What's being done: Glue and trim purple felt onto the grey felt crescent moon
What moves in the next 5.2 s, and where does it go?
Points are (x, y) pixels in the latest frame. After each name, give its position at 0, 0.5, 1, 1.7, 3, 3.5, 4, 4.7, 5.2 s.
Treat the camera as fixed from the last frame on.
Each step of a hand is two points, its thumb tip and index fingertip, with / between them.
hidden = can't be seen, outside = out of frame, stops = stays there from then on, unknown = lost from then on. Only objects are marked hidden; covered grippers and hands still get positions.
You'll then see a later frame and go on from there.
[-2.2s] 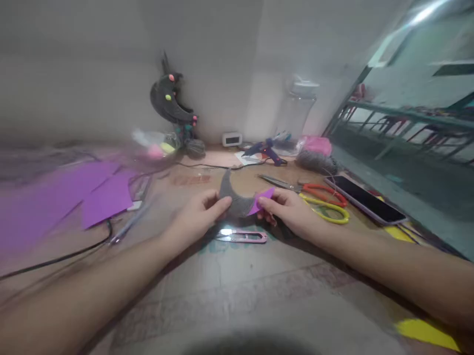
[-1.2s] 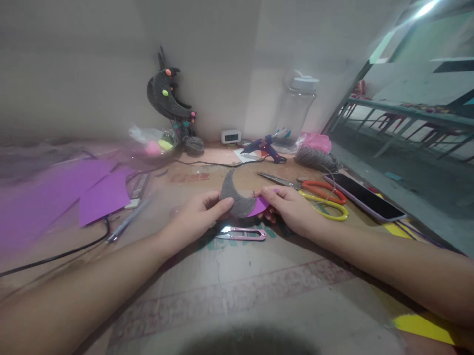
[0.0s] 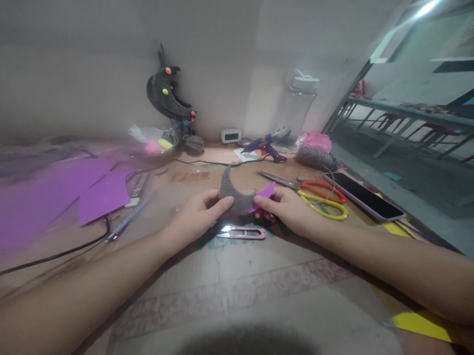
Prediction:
grey crescent moon with purple tip: (238, 200) (236, 199) (231, 193) (231, 197) (231, 198) (231, 198) (232, 199) (232, 198) (234, 196)
pink thread snips: (241, 233) (241, 233) (240, 231) (253, 205) (254, 208) (255, 208) (255, 208) (264, 200) (275, 192)
left hand: (235, 198)/(229, 211) (236, 200)/(235, 205) (232, 195)/(224, 209) (231, 199)/(225, 211) (231, 200)/(224, 212) (231, 200)/(224, 212) (233, 201)/(224, 213) (232, 200)/(225, 212) (237, 203)/(238, 201)
right hand: (251, 198)/(256, 211) (246, 209)/(253, 219) (245, 246)/(244, 225) (260, 210)/(247, 198) (256, 209)/(249, 208) (255, 209)/(249, 205) (254, 211)/(248, 207) (259, 207)/(255, 193) (260, 195)/(266, 203)

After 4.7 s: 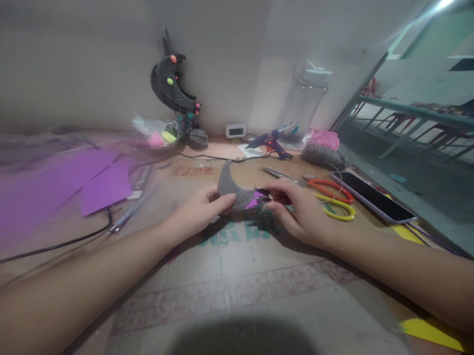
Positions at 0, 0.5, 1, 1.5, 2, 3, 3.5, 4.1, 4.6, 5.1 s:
grey crescent moon with purple tip: (236, 194) (238, 192) (238, 192) (239, 199) (237, 191) (222, 177) (227, 180) (229, 183) (230, 184) (230, 187)
pink thread snips: (270, 197) (281, 189) (289, 179) (315, 186) (309, 178) (289, 189) (252, 241) stops
blue hot glue gun: (268, 141) (268, 141) (268, 141) (268, 141) (268, 141) (268, 141) (268, 141) (268, 140) (301, 159) (295, 193)
left hand: (237, 196)/(228, 208) (241, 200)/(242, 198) (238, 195)/(238, 196) (241, 200)/(242, 200) (237, 195)/(239, 190) (228, 179)/(225, 181) (232, 181)/(229, 185) (231, 181)/(230, 186) (232, 184)/(231, 188) (230, 186)/(228, 191)
right hand: (265, 205)/(260, 189) (266, 192)/(271, 200) (273, 179)/(266, 181) (287, 180)/(284, 180) (288, 172)/(279, 162) (280, 201)/(272, 175) (278, 170)/(274, 167) (266, 150)/(270, 149) (287, 172)/(284, 173) (281, 203)/(285, 201)

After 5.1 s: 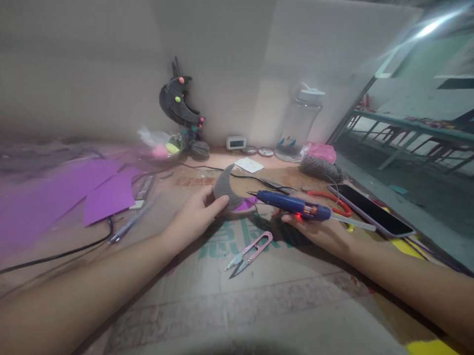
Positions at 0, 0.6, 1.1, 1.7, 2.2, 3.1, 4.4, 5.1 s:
blue hot glue gun: (293, 205) (289, 207) (288, 207) (288, 207) (285, 205) (288, 210) (272, 149) (271, 151)
right hand: (280, 215)/(283, 213) (275, 216)/(285, 218) (275, 215)/(286, 218) (275, 215)/(286, 216) (274, 214)/(281, 213) (276, 217)/(287, 220) (272, 154)/(272, 153) (281, 160)/(278, 154)

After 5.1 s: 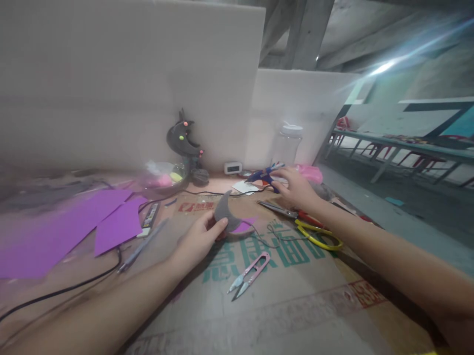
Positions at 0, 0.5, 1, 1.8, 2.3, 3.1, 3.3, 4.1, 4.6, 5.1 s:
grey crescent moon with purple tip: (228, 219) (229, 220) (230, 219) (232, 223) (233, 226) (236, 232) (233, 226) (228, 223) (229, 226) (229, 229)
left hand: (230, 219)/(227, 223) (232, 221)/(226, 227) (231, 219)/(228, 223) (230, 219)/(225, 231) (231, 221)/(226, 233) (236, 226)/(233, 237) (231, 220)/(222, 235) (236, 224)/(235, 222) (237, 227)/(237, 224) (238, 229)/(235, 232)

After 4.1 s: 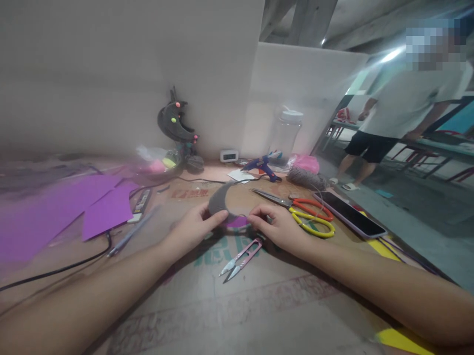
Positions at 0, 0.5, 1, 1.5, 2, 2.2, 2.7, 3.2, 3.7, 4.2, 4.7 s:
grey crescent moon with purple tip: (222, 210) (222, 213) (222, 216) (224, 218) (221, 214) (221, 213) (227, 230) (225, 214) (230, 214) (232, 220) (231, 212)
left hand: (230, 211)/(229, 210) (230, 214)/(231, 211) (232, 216)/(229, 219) (233, 219)/(226, 227) (230, 213)/(232, 209) (230, 213)/(230, 208) (226, 209)/(226, 201) (225, 207)/(220, 195) (230, 212)/(226, 212) (233, 219)/(233, 220) (230, 215)/(227, 226)
right hand: (247, 218)/(250, 225) (246, 218)/(241, 206) (244, 224)/(241, 218) (242, 222)/(244, 224) (254, 212)/(255, 211) (248, 223)/(249, 222) (248, 240)/(245, 241) (247, 221)/(248, 221) (239, 222)/(238, 229) (241, 222)/(242, 230) (242, 218)/(242, 228)

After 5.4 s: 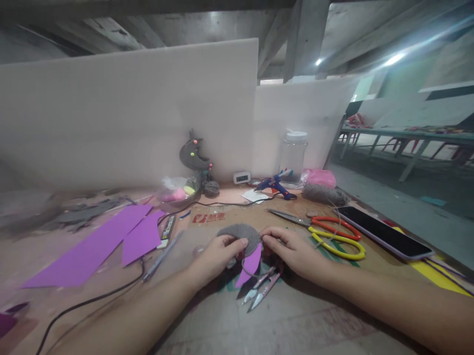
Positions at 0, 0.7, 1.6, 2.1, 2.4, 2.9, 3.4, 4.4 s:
grey crescent moon with purple tip: (247, 237) (238, 227) (242, 234) (237, 234) (239, 231) stops
blue hot glue gun: (273, 183) (273, 183) (293, 178) (286, 233) (285, 240) (282, 246) stops
left hand: (249, 237)/(244, 253) (245, 231)/(243, 238) (241, 227)/(236, 231) (236, 227)/(236, 232) (236, 226)/(232, 241) (233, 227)/(227, 229) stops
right hand: (262, 239)/(257, 245) (282, 192)/(284, 182) (283, 191)/(285, 197) (278, 244)/(281, 244) (276, 251)/(282, 250) (273, 259)/(278, 256) stops

